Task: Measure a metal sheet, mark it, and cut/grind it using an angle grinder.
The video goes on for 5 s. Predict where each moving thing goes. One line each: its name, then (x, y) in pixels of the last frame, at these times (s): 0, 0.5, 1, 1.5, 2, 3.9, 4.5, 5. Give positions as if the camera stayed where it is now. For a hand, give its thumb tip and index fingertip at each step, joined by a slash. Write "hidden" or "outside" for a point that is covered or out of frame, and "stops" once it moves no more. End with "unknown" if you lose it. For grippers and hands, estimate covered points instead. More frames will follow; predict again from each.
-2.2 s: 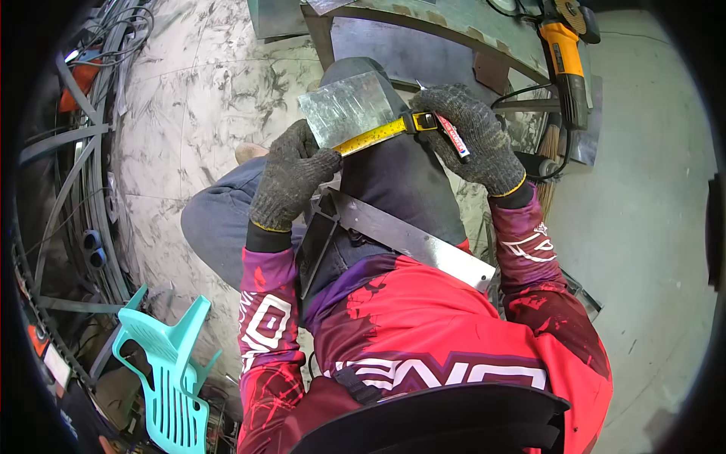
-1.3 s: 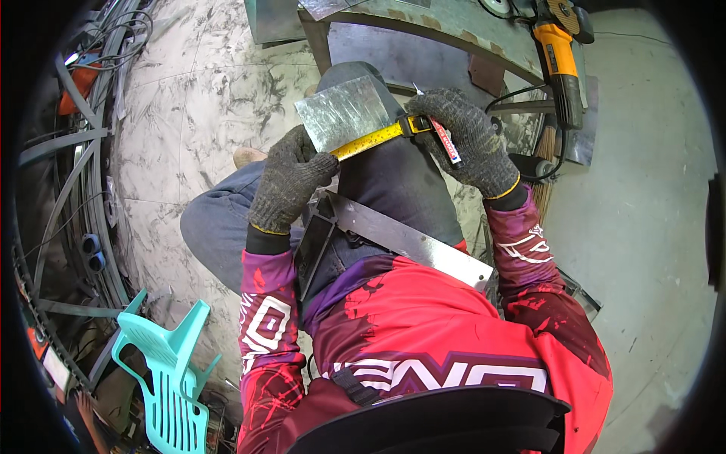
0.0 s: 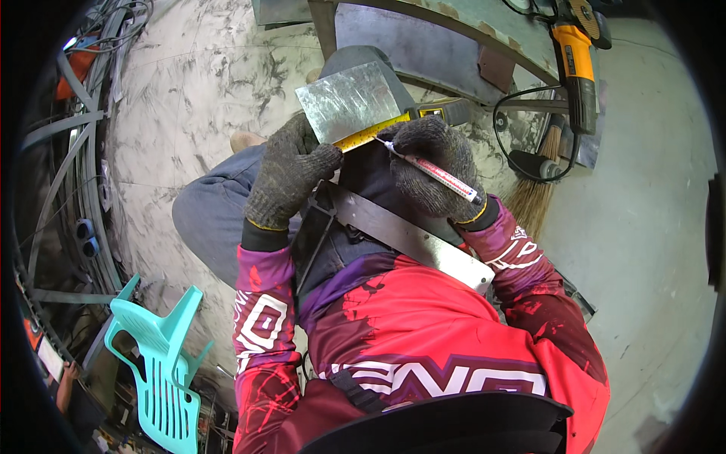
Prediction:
yellow and black tape measure: (445, 112) (445, 114) (444, 112) (443, 112) (443, 112) (434, 126) (425, 119) (423, 115)
red and white marker pen: (437, 174) (428, 178) (422, 176) (420, 175) (418, 176) (462, 145) (457, 133) (456, 126)
left hand: (337, 148)/(332, 128) (337, 148)/(333, 127) (337, 148)/(333, 127) (339, 148)/(334, 125) (335, 147)/(334, 128) (331, 144)/(329, 125) (323, 145)/(318, 145) (327, 149)/(324, 126)
right hand: (393, 166)/(392, 139) (388, 166)/(392, 154) (383, 163)/(389, 153) (381, 163)/(389, 156) (383, 163)/(389, 154) (427, 137)/(439, 101) (417, 129)/(425, 96) (416, 124)/(423, 92)

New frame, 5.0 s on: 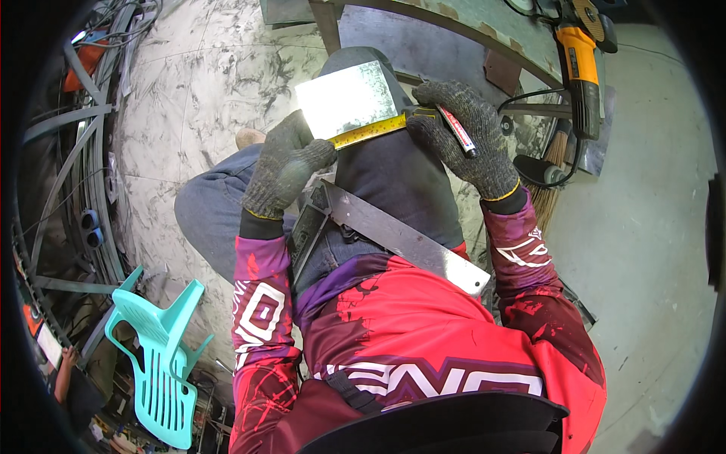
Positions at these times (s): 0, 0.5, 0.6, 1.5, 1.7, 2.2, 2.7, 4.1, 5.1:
small square shiny metal sheet: (346, 101) (347, 100) (346, 100) (361, 120) (365, 135) (361, 136) (365, 142) stops
yellow and black tape measure: (424, 117) (425, 118) (426, 122) (432, 122) (437, 138) (436, 108) (428, 96) (422, 94) (381, 98)
red and white marker pen: (456, 128) (455, 131) (455, 131) (460, 123) (467, 143) (466, 113) (455, 103) (458, 106) (423, 130)
left hand: (329, 148)/(327, 126) (327, 147)/(328, 122) (327, 146)/(328, 124) (348, 152)/(339, 122) (343, 172)/(331, 139) (316, 136)/(312, 107) (321, 109)/(326, 96) (322, 108)/(330, 105) (328, 111)/(331, 107)
right hand: (416, 125)/(424, 94) (418, 130)/(425, 93) (421, 134)/(426, 95) (427, 130)/(432, 91) (430, 147)/(432, 111) (428, 119)/(437, 82) (420, 105)/(433, 71) (419, 103)/(429, 69) (390, 125)/(383, 93)

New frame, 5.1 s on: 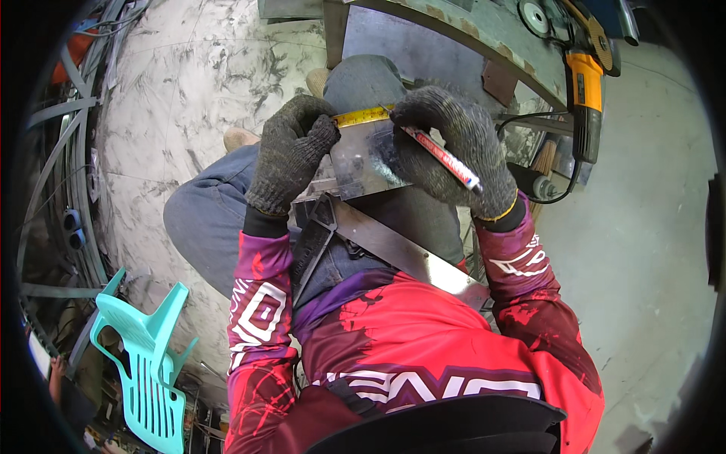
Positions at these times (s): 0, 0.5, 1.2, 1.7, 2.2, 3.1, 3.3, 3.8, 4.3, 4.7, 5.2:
small square shiny metal sheet: (374, 159) (374, 159) (374, 159) (374, 159) (374, 159) (374, 159) (374, 159) (374, 159) (386, 159) (391, 160) (400, 165)
yellow and black tape measure: (388, 111) (382, 113) (382, 115) (381, 116) (384, 117) (433, 127) (429, 122) (432, 115) (435, 115) (472, 117) (485, 140)
red and white marker pen: (438, 153) (430, 135) (425, 139) (423, 141) (432, 141) (468, 123) (454, 125) (461, 126) (461, 132) (498, 135) (523, 141)
left hand: (332, 121)/(334, 117) (333, 121)/(335, 116) (334, 122)/(335, 117) (334, 124)/(335, 118) (335, 124)/(335, 118) (344, 125)/(344, 124) (341, 129)/(346, 123) (333, 149)/(334, 125) (344, 149)/(334, 120) (350, 151)/(348, 125) (355, 157)/(353, 122)
right hand: (403, 144)/(400, 110) (402, 144)/(394, 120) (402, 143)/(398, 122) (400, 144)/(396, 123) (405, 149)/(400, 124) (432, 127)/(437, 89) (423, 139)/(423, 100) (425, 125)/(427, 100) (432, 125)/(434, 101) (465, 127)/(470, 103) (485, 133)/(488, 103)

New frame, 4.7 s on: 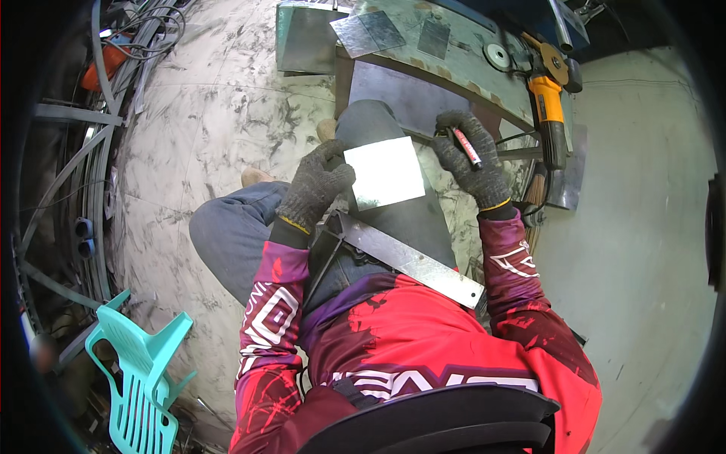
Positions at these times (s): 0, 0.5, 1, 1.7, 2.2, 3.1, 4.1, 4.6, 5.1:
small square shiny metal sheet: (383, 173) (391, 177) (398, 184) (388, 179) (386, 161) (358, 124) (375, 141) (380, 148) (381, 146)
yellow and black tape measure: (445, 136) (455, 149) (371, 140) (450, 51) (439, 50) stops
red and white marker pen: (466, 146) (483, 143) (444, 134) (418, 149) (451, 145) (447, 154) (413, 104) (421, 115) (420, 114)
steel try square with black handle: (386, 249) (386, 249) (386, 249) (386, 249) (381, 253) (370, 158) (361, 166) (367, 174) (368, 172)
left hand: (351, 169)/(350, 152) (356, 173)/(354, 148) (408, 170)/(367, 106) (459, 54)/(439, 36) (337, 248)/(333, 217) (328, 183)/(332, 167) (339, 162)/(348, 160) (345, 172)/(352, 169) (345, 172)/(352, 167)
right hand: (440, 144)/(442, 125) (452, 140)/(453, 121) (406, 133)/(411, 97) (406, 154)/(409, 128) (430, 165)/(425, 149) (397, 169)/(395, 161) (393, 113)/(386, 98) (401, 123)/(394, 106) (407, 120)/(400, 106)

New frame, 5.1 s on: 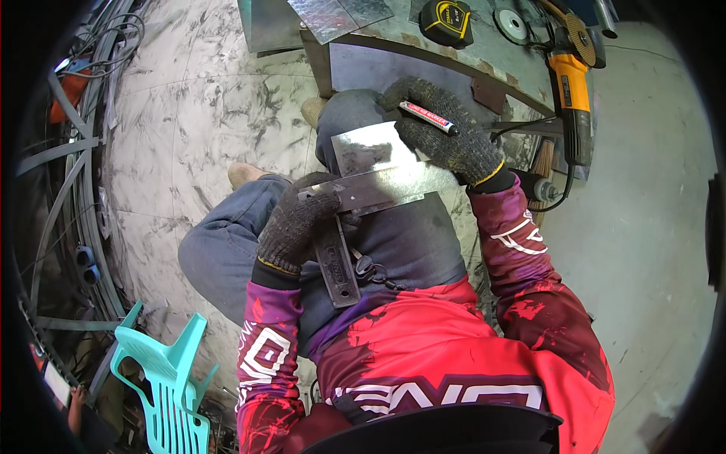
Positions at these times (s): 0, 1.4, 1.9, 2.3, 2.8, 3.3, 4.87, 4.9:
red and white marker pen: (427, 117) (427, 118) (428, 119) (427, 119) (431, 118) (395, 136) (454, 133) (457, 132)
right hand: (408, 127)/(399, 107) (404, 123)/(393, 103) (400, 128)/(391, 106) (407, 125)/(395, 107) (408, 123)/(396, 96) (368, 163)/(361, 141) (428, 165)/(429, 143) (429, 164)/(431, 142)

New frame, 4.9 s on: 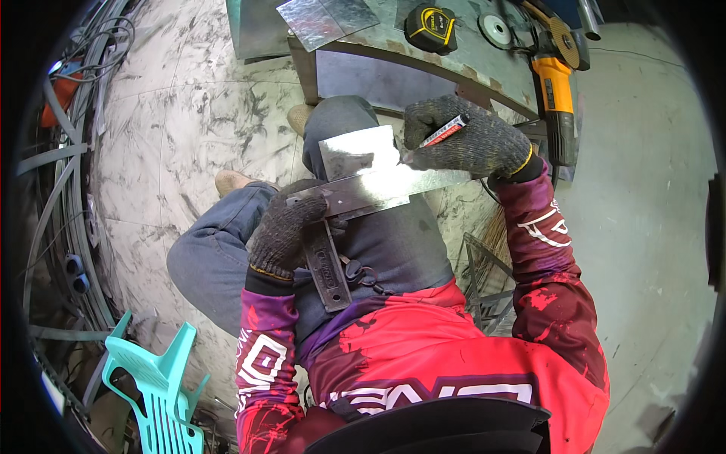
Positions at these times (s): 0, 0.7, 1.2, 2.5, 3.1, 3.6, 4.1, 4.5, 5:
red and white marker pen: (442, 133) (449, 128) (442, 135) (445, 146) stops
right hand: (416, 165)/(417, 144) (420, 137)/(417, 123) (415, 150)/(407, 125) (419, 166)/(409, 141) (415, 168)/(406, 144) (413, 167)/(408, 147) (413, 168)/(406, 145) (413, 167)/(405, 144) (416, 163)/(403, 136)

